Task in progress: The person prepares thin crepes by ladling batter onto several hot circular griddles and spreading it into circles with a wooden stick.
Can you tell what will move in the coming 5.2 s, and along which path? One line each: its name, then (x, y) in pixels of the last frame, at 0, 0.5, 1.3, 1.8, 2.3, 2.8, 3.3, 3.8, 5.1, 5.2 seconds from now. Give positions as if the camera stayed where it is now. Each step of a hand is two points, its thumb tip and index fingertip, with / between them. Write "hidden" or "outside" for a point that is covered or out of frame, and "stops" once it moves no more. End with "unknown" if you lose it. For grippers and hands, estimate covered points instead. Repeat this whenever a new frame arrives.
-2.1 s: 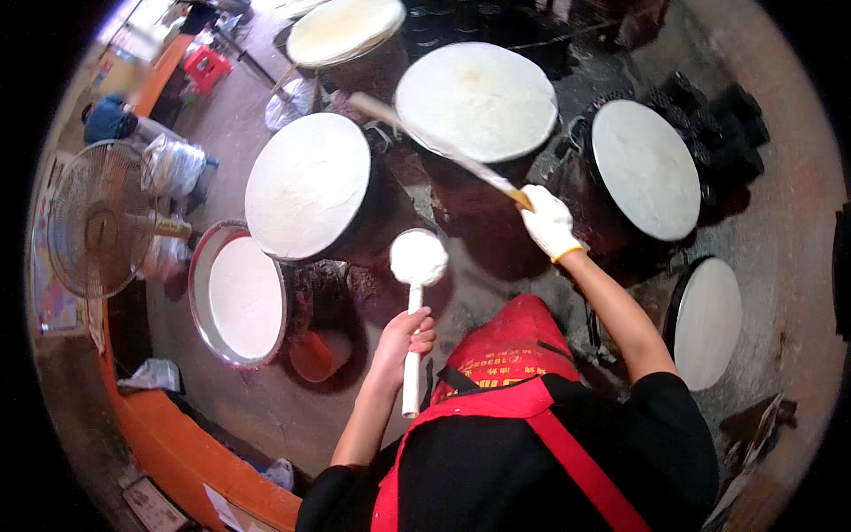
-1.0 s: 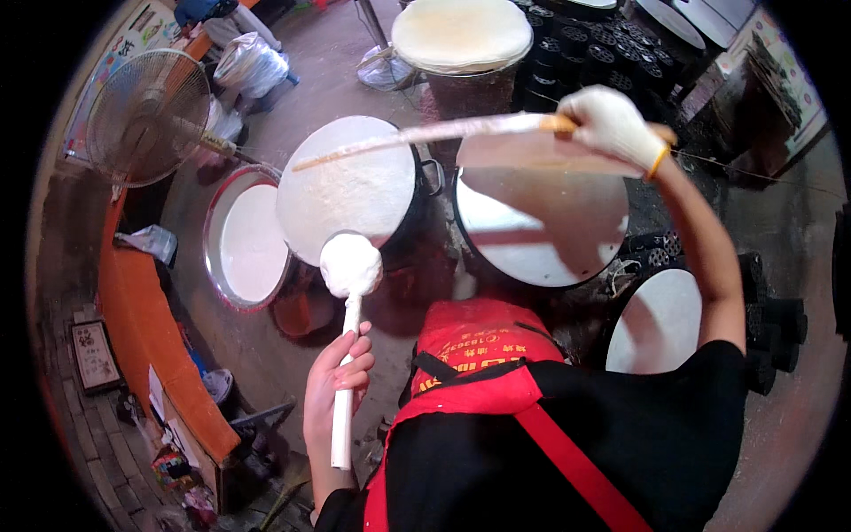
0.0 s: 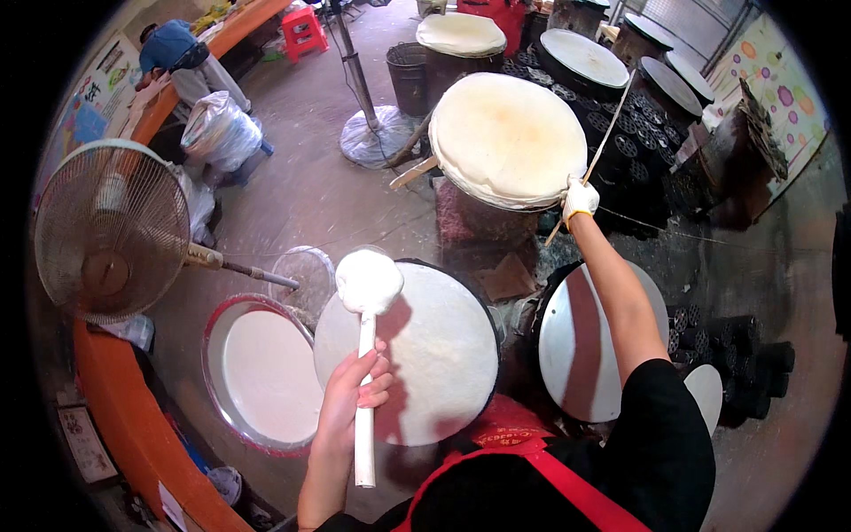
metal ladle with white handle: (367, 339) (433, 370) (644, 344) (632, 328) (517, 447) (467, 453) (469, 459) (486, 487) (502, 482) (503, 469)
long flat wooden stick: (594, 160) (607, 244) (648, 409) (641, 334) (633, 335) (625, 372) (648, 369) (648, 360) (650, 355) (638, 386)
left hand: (372, 353)/(384, 347) (444, 388)/(450, 378) (645, 354)/(639, 345) (631, 335)/(626, 337) (523, 455)/(523, 465) (489, 454)/(487, 456) (488, 452)/(488, 465) (501, 473)/(502, 464) (519, 477)/(519, 462) (521, 468)/(522, 453)
right hand: (573, 173)/(571, 178) (608, 264)/(593, 267) (643, 437)/(647, 419) (640, 356)/(640, 338) (624, 346)/(632, 331) (618, 394)/(624, 378) (639, 387)/(642, 370) (653, 375)/(648, 360) (659, 385)/(650, 374) (645, 396)/(636, 386)

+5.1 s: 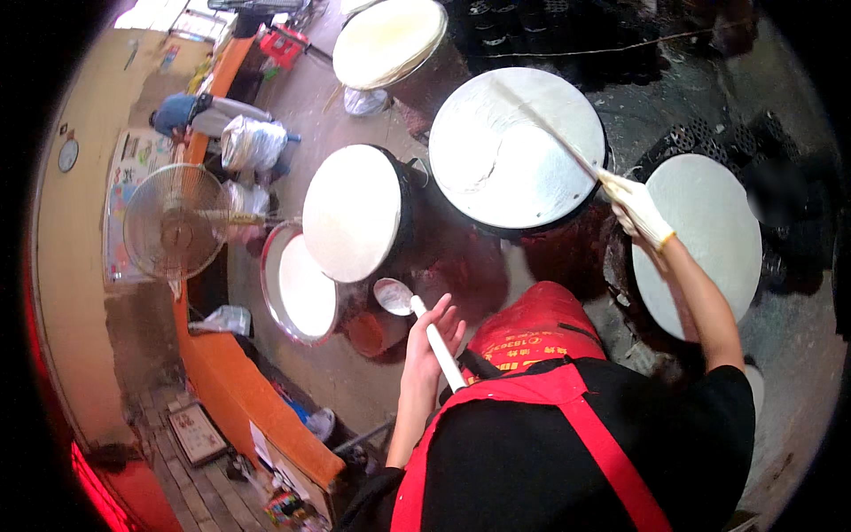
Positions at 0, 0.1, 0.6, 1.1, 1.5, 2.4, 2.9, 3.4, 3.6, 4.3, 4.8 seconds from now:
metal ladle with white handle: (423, 317) (418, 299) (356, 304) (347, 324) (364, 315) (431, 302) (418, 293) (421, 286) (431, 282) (445, 242) (482, 188)
long flat wooden stick: (574, 154) (581, 198) (464, 190) (478, 218) (456, 214) (540, 232) (537, 186) (562, 213) (539, 203) (541, 225) (523, 222)
left hand: (439, 310)/(448, 298) (436, 298)/(445, 286) (371, 313)/(381, 300) (357, 326)/(369, 316) (374, 318)/(387, 310) (449, 299)/(451, 307) (438, 300)/(443, 299) (432, 296)/(433, 297) (440, 295)/(441, 296) (456, 245)/(453, 253) (490, 186)/(489, 190)
right hand: (608, 189)/(597, 181) (594, 208)/(583, 200) (472, 218)/(465, 213) (474, 237)/(481, 226) (470, 235)/(471, 222) (572, 262)/(563, 248) (559, 212)/(560, 195) (555, 231)/(564, 213) (538, 234)/(545, 217) (559, 261)/(558, 243) (538, 261)/(537, 242)

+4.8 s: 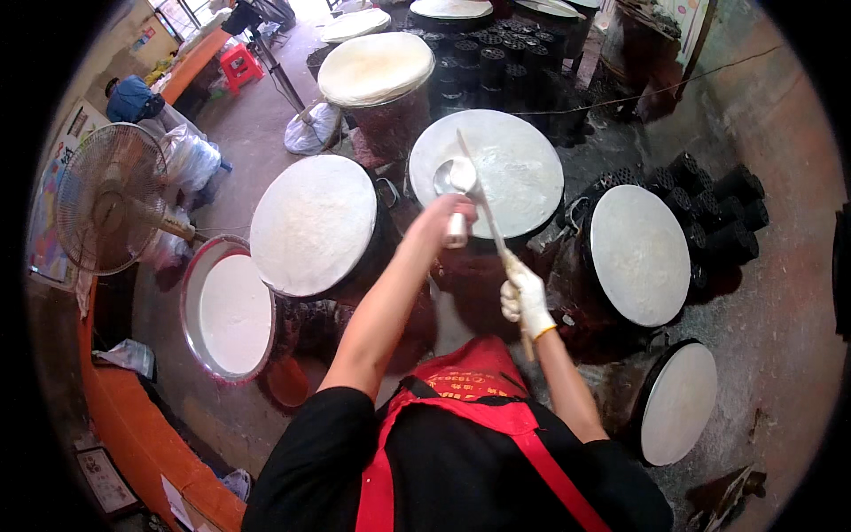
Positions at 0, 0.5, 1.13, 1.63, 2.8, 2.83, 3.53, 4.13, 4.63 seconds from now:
metal ladle with white handle: (456, 202) (394, 279) (332, 422) (279, 396) (256, 373) (252, 370) (251, 345) (149, 321) (122, 308)
long flat wooden stick: (495, 233) (530, 219) (300, 314) (263, 210) (486, 58) (492, 56) (236, 311) (208, 314) (179, 284)
thin round crepe: (312, 225) (312, 225) (305, 233) (303, 224) (370, 64) stops
left hand: (463, 200)/(463, 204) (403, 283)/(404, 289) (335, 419)/(339, 418) (280, 392)/(284, 391) (248, 375)/(257, 366) (248, 373)/(256, 364) (248, 346)/(252, 346) (143, 321)/(148, 318) (119, 303)/(128, 307)
right hand: (511, 267)/(505, 252) (527, 253)/(530, 236) (335, 305)/(315, 281) (317, 192)/(317, 191) (472, 62)/(478, 72) (480, 61)/(484, 71) (265, 322)/(251, 308) (275, 341)/(244, 319) (234, 297)/(205, 280)

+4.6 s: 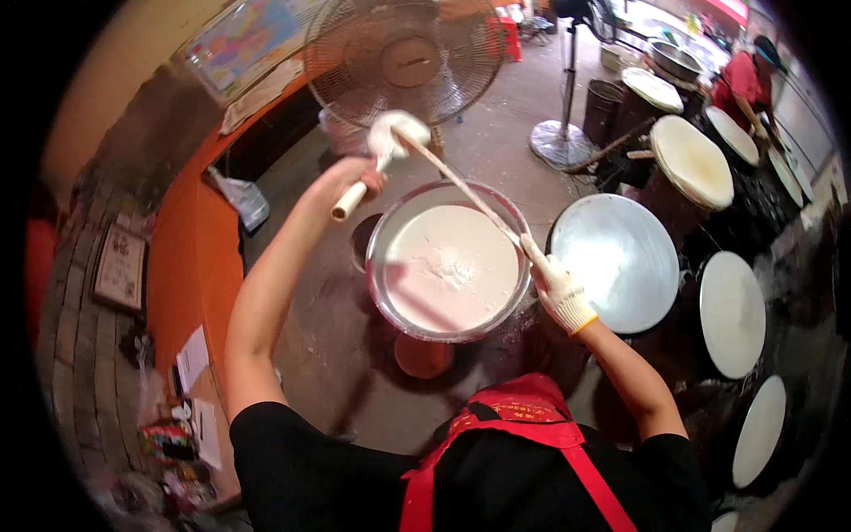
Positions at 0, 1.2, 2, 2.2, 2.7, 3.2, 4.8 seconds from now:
metal ladle with white handle: (376, 166) (634, 245) (496, 283) (478, 291) (475, 302) (480, 326) (497, 343)
long flat wooden stick: (485, 210) (649, 330) (634, 278) (624, 287) (620, 284) (620, 279) (636, 310)
left hand: (376, 157)/(387, 172) (636, 255)/(631, 250) (507, 306)/(501, 310) (489, 308)/(484, 315) (491, 322)/(486, 325) (499, 339)/(498, 337) (505, 362)/(506, 364)
right hand: (543, 275)/(533, 238) (633, 372)/(646, 355) (628, 284)/(634, 277) (628, 298)/(626, 287) (622, 303)/(622, 292) (624, 294)/(622, 283) (664, 345)/(656, 338)

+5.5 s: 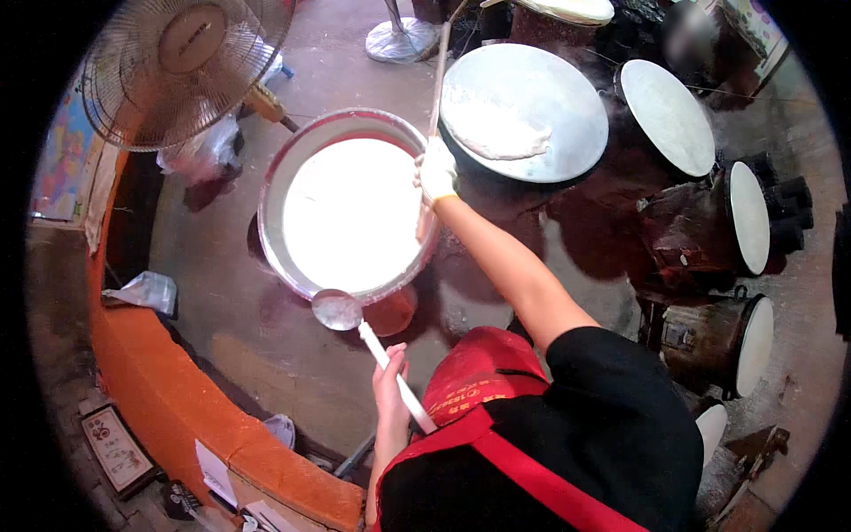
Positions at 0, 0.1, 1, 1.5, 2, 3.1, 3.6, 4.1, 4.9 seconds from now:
metal ladle with white handle: (372, 343) (367, 354) (415, 312) (467, 275) (496, 255) (501, 217) (506, 168) (457, 201) (608, 208)
long flat wooden stick: (433, 130) (437, 140) (548, 178) (578, 167) (600, 141) (578, 160) (538, 186) (552, 182) (671, 257)
left hand: (399, 353)/(400, 345) (391, 361)/(392, 354) (439, 323)/(443, 315) (494, 284)/(494, 277) (522, 260)/(520, 261) (513, 223)/(509, 231) (521, 170)/(521, 169) (467, 204)/(465, 211) (600, 210)/(608, 224)
right hand: (435, 140)/(424, 147) (439, 150)/(429, 154) (562, 200)/(550, 194) (592, 186)/(580, 183) (616, 161)/(606, 164) (595, 180)/(587, 171) (554, 217)/(543, 205) (567, 211)/(566, 197) (643, 281)/(652, 279)

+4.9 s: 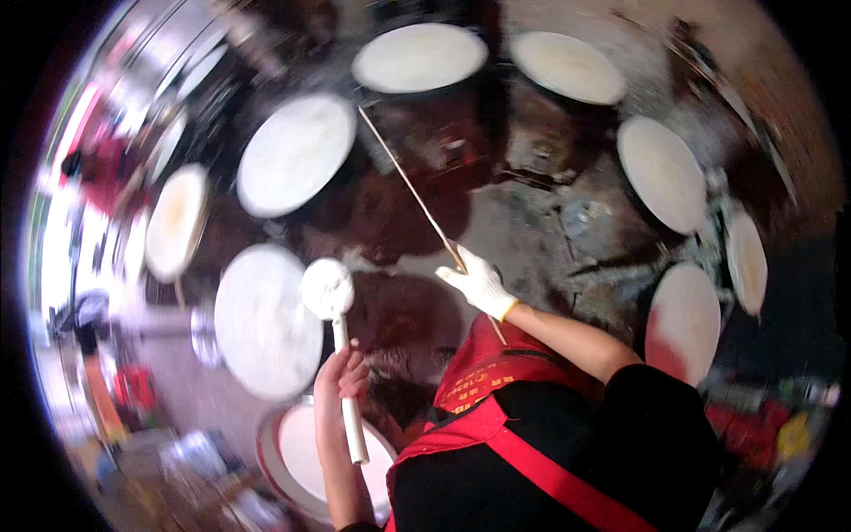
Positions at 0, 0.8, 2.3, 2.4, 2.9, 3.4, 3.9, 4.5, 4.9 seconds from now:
metal ladle with white handle: (340, 340) (489, 123) (558, 54) (565, 54) (596, 64) (586, 79) (541, 41) (485, 66) (480, 76)
long flat wooden stick: (432, 222) (523, 68) (735, 347) (732, 347) (737, 273) (622, 124) (596, 101) (585, 98) (578, 93)
thin round crepe: (568, 66) (584, 77) (733, 289) (731, 289) (746, 271) stops
left hand: (341, 348)/(354, 344) (490, 127)/(498, 132) (552, 39)/(555, 50) (559, 39)/(562, 51) (596, 62)/(599, 70) (582, 79)/(582, 79) (542, 50)/(541, 51) (492, 73)/(493, 73) (490, 83)/(490, 85)
right hand: (443, 271)/(451, 247) (542, 97)/(549, 94) (731, 334)/(728, 334) (726, 333)/(725, 335) (725, 274)/(719, 274) (607, 155)/(623, 147) (593, 107)/(597, 106) (587, 109)/(589, 105) (583, 104)/(582, 99)

